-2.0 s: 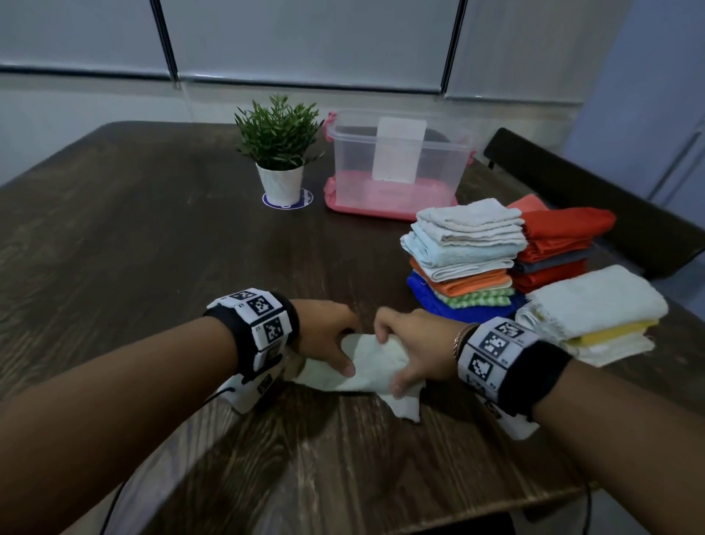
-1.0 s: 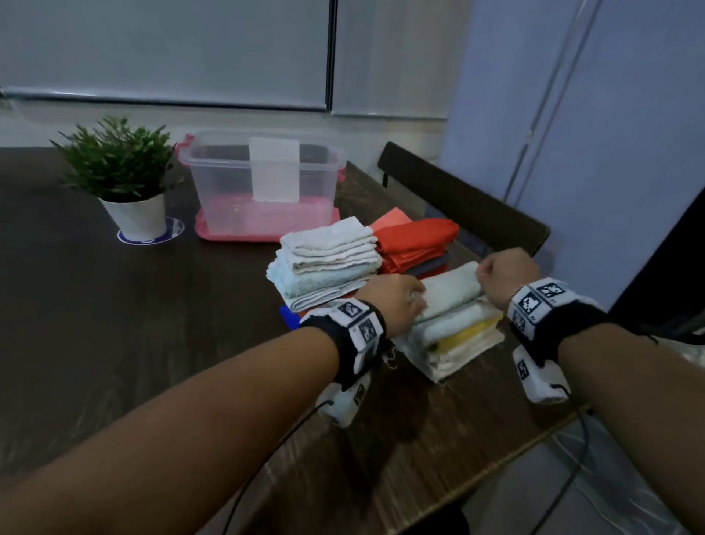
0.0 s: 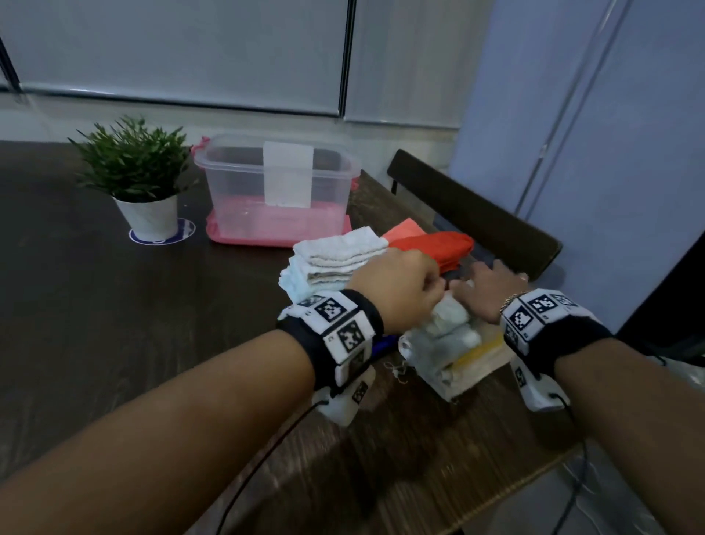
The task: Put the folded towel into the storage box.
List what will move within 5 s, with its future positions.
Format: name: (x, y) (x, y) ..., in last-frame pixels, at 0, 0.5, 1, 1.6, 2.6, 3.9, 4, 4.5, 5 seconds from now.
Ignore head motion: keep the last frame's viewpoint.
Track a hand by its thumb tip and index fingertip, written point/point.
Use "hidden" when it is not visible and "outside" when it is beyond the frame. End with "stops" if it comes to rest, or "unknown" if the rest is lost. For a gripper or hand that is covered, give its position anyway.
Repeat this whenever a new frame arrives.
clear plastic storage box: (279, 190) (279, 190) (286, 186) (252, 174) (124, 271) (119, 277) stops
stack of white and pale blue towels: (328, 263) (328, 263) (328, 263) (328, 263) (328, 263) (312, 288) (315, 287) (312, 284) (321, 253)
left hand: (440, 280)/(426, 296) (272, 201)/(282, 189) (265, 186)/(262, 176) (249, 169)/(245, 159) (142, 273)/(164, 245) (321, 286)/(309, 279) (319, 288)/(306, 279) (318, 281)/(319, 275) (304, 261)/(300, 237)
right hand: (446, 280)/(468, 269) (313, 227)/(329, 209) (297, 265)/(305, 260) (300, 246)/(313, 244) (208, 258)/(186, 229) (316, 288)/(318, 261) (319, 289)/(321, 259) (316, 284)/(317, 254) (308, 245)/(348, 187)

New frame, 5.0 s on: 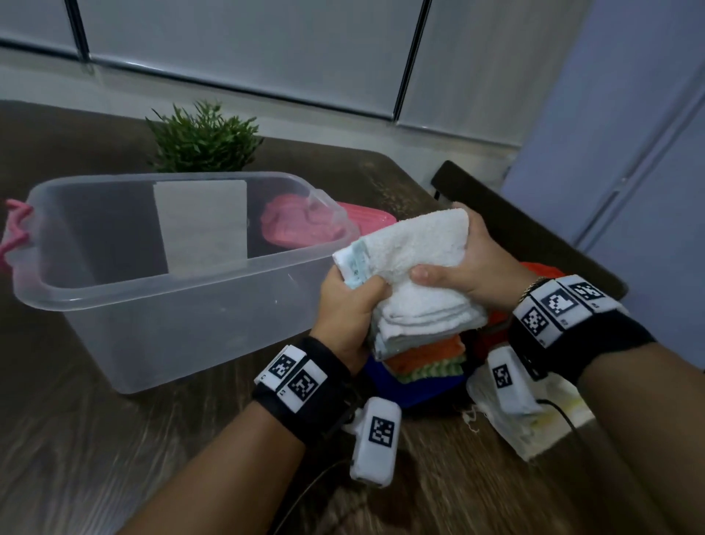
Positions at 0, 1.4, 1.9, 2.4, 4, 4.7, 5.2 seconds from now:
clear plastic storage box: (189, 276) (198, 294) (228, 316) (228, 316) (235, 320) (203, 286) (203, 286)
stack of white and pale blue towels: (416, 281) (273, 213) (274, 224) (282, 223) (291, 305) (319, 311) (319, 311)
left hand: (394, 287)/(387, 257) (327, 298)/(306, 283) (292, 175)/(261, 97) (287, 230)/(268, 221) (305, 240)/(291, 246) unknown
right hand: (409, 273)/(443, 209) (281, 206)/(290, 201) (296, 214)/(291, 187) (323, 165)/(334, 184) (341, 230)/(368, 251) (414, 335)/(404, 325) (434, 351)/(412, 332)

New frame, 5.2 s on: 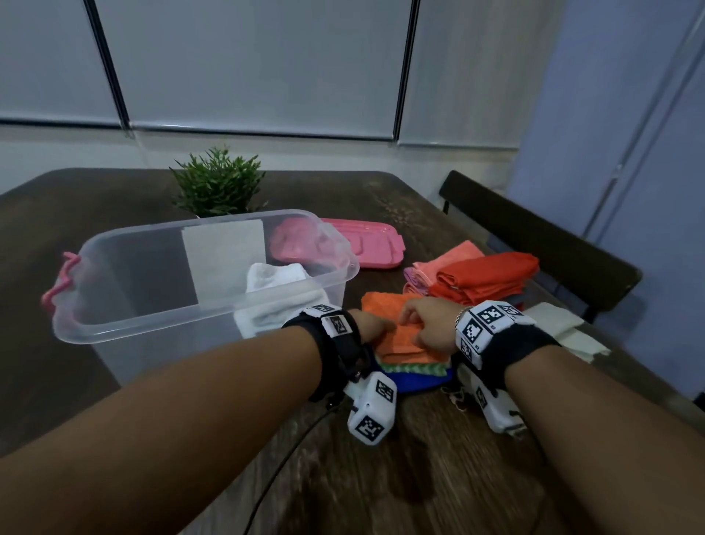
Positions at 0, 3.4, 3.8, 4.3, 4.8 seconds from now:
off-white towel: (551, 320) (551, 320) (551, 320) (551, 320) (535, 340)
clear plastic storage box: (209, 296) (243, 290) (251, 312) stops
stack of orange, green and blue cloths: (402, 336) (206, 297) (211, 316) stops
stack of white and yellow cloths: (578, 346) (578, 346) (578, 346) (578, 346) (531, 392)
left hand: (395, 328)/(371, 331) (255, 278)/(246, 270) (428, 201)/(403, 206) (488, 320)/(457, 339) (520, 371)/(492, 377)
right hand: (418, 339)/(399, 324) (354, 243)/(349, 238) (422, 230)/(420, 238) (543, 308)/(582, 319) (514, 345)/(552, 351)

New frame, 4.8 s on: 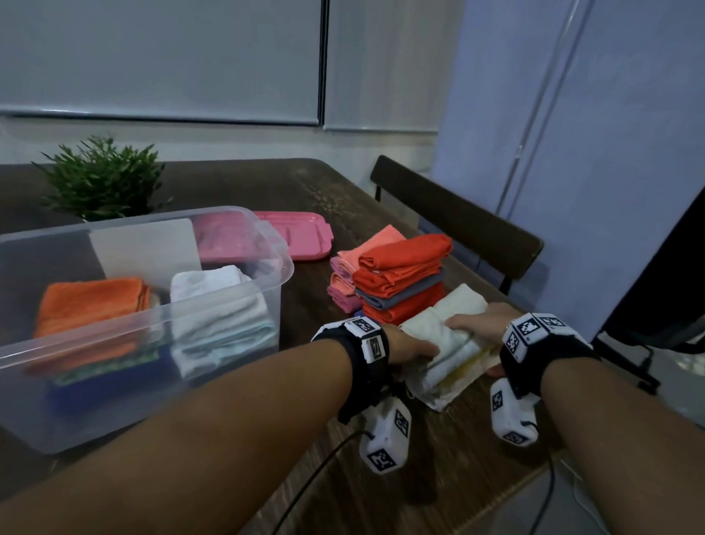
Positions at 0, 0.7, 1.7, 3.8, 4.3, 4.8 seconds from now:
off-white towel: (445, 320) (434, 344) (164, 153) hidden hidden (181, 294)
clear plastic storage box: (132, 320) (132, 320) (132, 320) (119, 327) (119, 330) (109, 340)
stack of white and yellow cloths: (452, 366) (441, 399) (193, 223) hidden hidden (200, 357)
left hand: (439, 348)/(416, 357) (436, 376)/(416, 381) (195, 222)/(212, 208) unknown
right hand: (435, 323)/(471, 324) (427, 356)/(450, 349) (225, 156)/(243, 157) (263, 248)/(266, 242) (270, 249)/(273, 242) (278, 231)/(280, 236)

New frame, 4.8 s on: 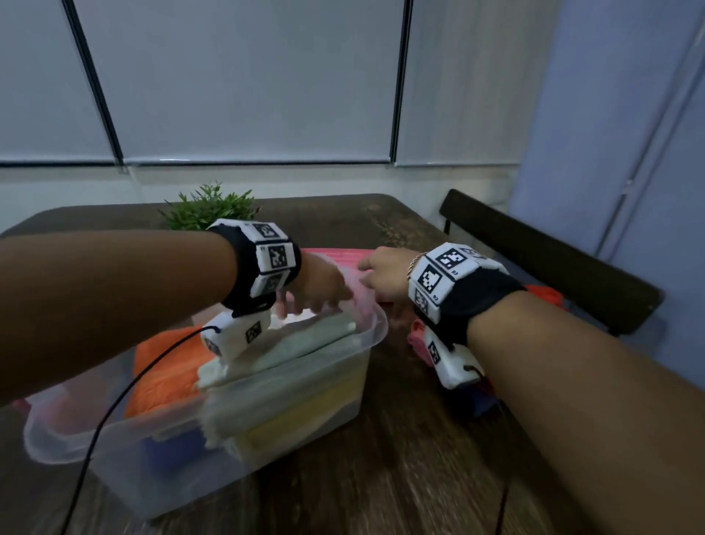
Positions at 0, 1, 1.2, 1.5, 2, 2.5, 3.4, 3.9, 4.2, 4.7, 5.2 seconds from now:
stack of red, grey and blue cloths: (479, 392) (496, 342) (508, 349) (509, 348) (525, 354) (577, 305) (187, 277) (239, 307) (241, 300) (242, 316) (243, 313)
right hand: (367, 279)/(367, 283) (510, 297)/(514, 336) (503, 307)/(496, 342) (495, 310)/(490, 329) (512, 335)/(506, 345) (555, 257)/(530, 278) (267, 262)/(262, 228) (273, 299)/(288, 287) (297, 293)/(291, 289) (317, 333)/(302, 316) (306, 300)/(295, 285)

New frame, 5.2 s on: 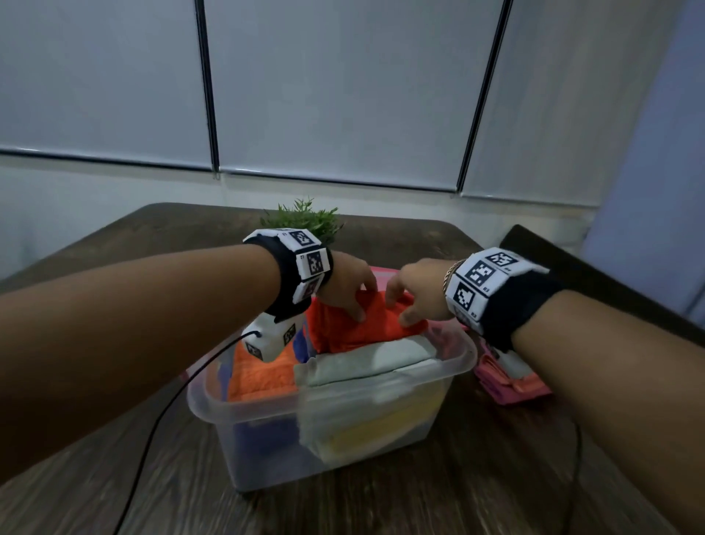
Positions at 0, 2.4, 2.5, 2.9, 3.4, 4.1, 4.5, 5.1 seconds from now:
stack of red, grey and blue cloths: (361, 322) (392, 349) (392, 349) (354, 348) (354, 348) (354, 348) (354, 348) (375, 345)
stack of coral and pink cloths: (509, 378) hidden (517, 338) (476, 228) (264, 293) (257, 362) (263, 357) (266, 366)
left hand: (367, 314)/(371, 291) (413, 351)/(405, 308) (411, 349)/(404, 306) (404, 190)/(390, 218) (287, 259)/(282, 260) (277, 304)/(272, 295) (267, 314)/(263, 291) (297, 325)/(302, 307)

